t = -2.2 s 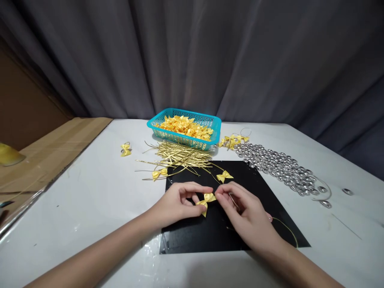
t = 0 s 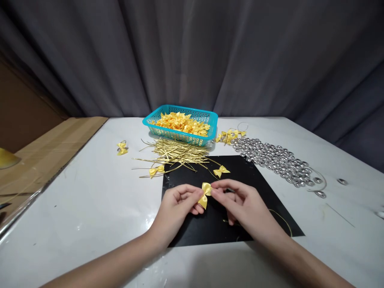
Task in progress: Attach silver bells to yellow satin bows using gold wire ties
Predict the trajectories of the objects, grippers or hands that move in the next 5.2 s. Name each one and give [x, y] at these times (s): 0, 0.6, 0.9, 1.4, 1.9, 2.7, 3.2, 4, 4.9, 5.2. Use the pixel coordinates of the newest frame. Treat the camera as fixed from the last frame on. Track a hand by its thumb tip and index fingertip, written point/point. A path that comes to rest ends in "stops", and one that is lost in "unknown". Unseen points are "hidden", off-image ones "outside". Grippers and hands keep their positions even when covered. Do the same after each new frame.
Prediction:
yellow satin bow: [205, 195] [205, 191] [203, 195] [204, 194] [212, 211] [217, 204] [209, 197] stops
left hand: [207, 189]/[206, 196] [206, 189]/[202, 191] [204, 193]/[204, 189] [206, 197]/[209, 188] [217, 214]/[212, 205] [217, 206]/[214, 200] [209, 194]/[208, 208] [210, 198]/[207, 207] stops
right hand: [209, 190]/[209, 192] [214, 204]/[203, 200] [218, 207]/[202, 203] [230, 178]/[230, 173] [216, 194]/[213, 201] [221, 188]/[220, 193] [238, 183]/[223, 181] [231, 201]/[218, 205] [224, 200]/[213, 206] [228, 202]/[216, 204]

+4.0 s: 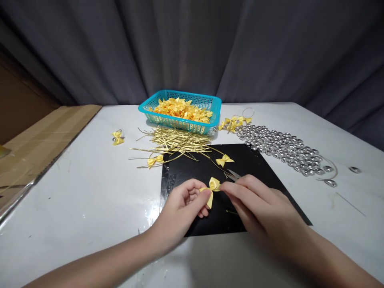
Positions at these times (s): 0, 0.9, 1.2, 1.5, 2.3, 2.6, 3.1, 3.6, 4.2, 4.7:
right hand: [238, 192]/[223, 196] [230, 191]/[217, 196] [234, 192]/[220, 195] [234, 192]/[223, 194] [235, 195]/[223, 196] [236, 196]/[220, 193] [231, 196]/[215, 189] [225, 188]/[218, 191] [228, 196]/[214, 191] [226, 198]/[214, 191]

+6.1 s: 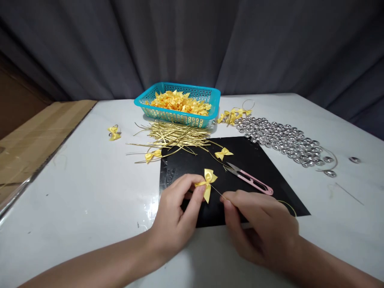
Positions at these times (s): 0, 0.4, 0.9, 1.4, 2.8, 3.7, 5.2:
yellow satin bow: [208, 183] [212, 184] [222, 192] [212, 197] [213, 190] [214, 204] [215, 198]
needle with gold thread: [217, 190] [217, 190] [218, 187] hidden hidden [224, 203] hidden
left hand: [203, 185]/[207, 194] [208, 189]/[212, 197] [203, 197]/[218, 190] [203, 195]/[213, 196] [213, 198]/[218, 207] [209, 197]/[201, 216] [211, 197]/[202, 212]
right hand: [231, 203]/[229, 219] [225, 203]/[216, 204] [222, 199]/[220, 215] [218, 193]/[213, 196] [230, 198]/[223, 201] [235, 200]/[233, 209] [221, 205]/[208, 212]

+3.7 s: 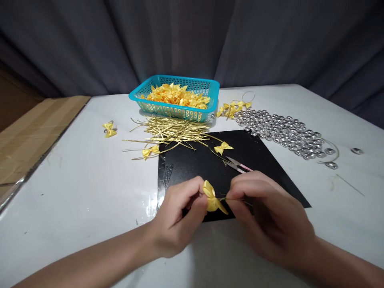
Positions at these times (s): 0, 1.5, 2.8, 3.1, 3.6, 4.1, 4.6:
yellow satin bow: [213, 200] [215, 193] [208, 167] [196, 155] [197, 172] [203, 178] [207, 178]
needle with gold thread: [223, 198] hidden hidden [206, 164] [193, 155] [205, 158] [209, 162]
left hand: [208, 193]/[200, 212] [211, 192]/[201, 208] [208, 165]/[199, 177] [191, 159]/[191, 169] [199, 160]/[195, 180] [209, 168]/[198, 183] [211, 169]/[206, 189]
right hand: [235, 195]/[233, 205] [221, 200]/[207, 208] [218, 134]/[217, 147] [213, 155]/[211, 149] [211, 173]/[201, 173] [215, 175]/[204, 179] [205, 164]/[201, 170]

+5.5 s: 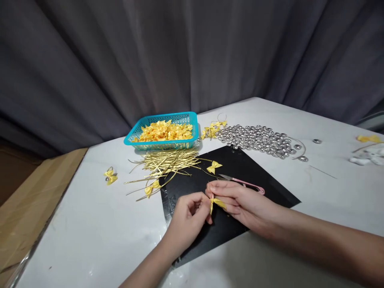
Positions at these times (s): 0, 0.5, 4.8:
yellow satin bow: [215, 203] [219, 213] [196, 209]
needle with gold thread: [212, 194] [238, 170] [247, 163]
left hand: [213, 200]/[210, 217] [217, 204]/[210, 222] [191, 205]/[191, 226]
right hand: [208, 189]/[213, 191] [225, 165]/[230, 166] [259, 147]/[252, 153]

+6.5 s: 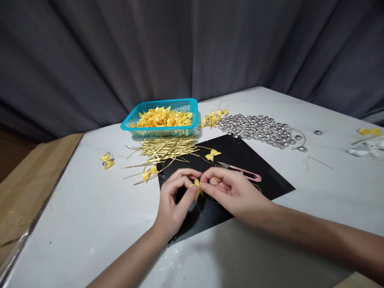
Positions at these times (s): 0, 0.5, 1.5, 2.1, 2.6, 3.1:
yellow satin bow: [197, 188] [206, 177] [199, 171] [203, 177] [204, 175] [210, 174]
needle with gold thread: hidden hidden hidden hidden [301, 163] [297, 170]
left hand: [195, 183]/[197, 199] [205, 185]/[204, 180] [201, 178]/[197, 168] [197, 185]/[204, 175] [198, 188]/[205, 174] [199, 204]/[210, 171]
right hand: [199, 184]/[201, 189] [205, 174]/[209, 181] unknown

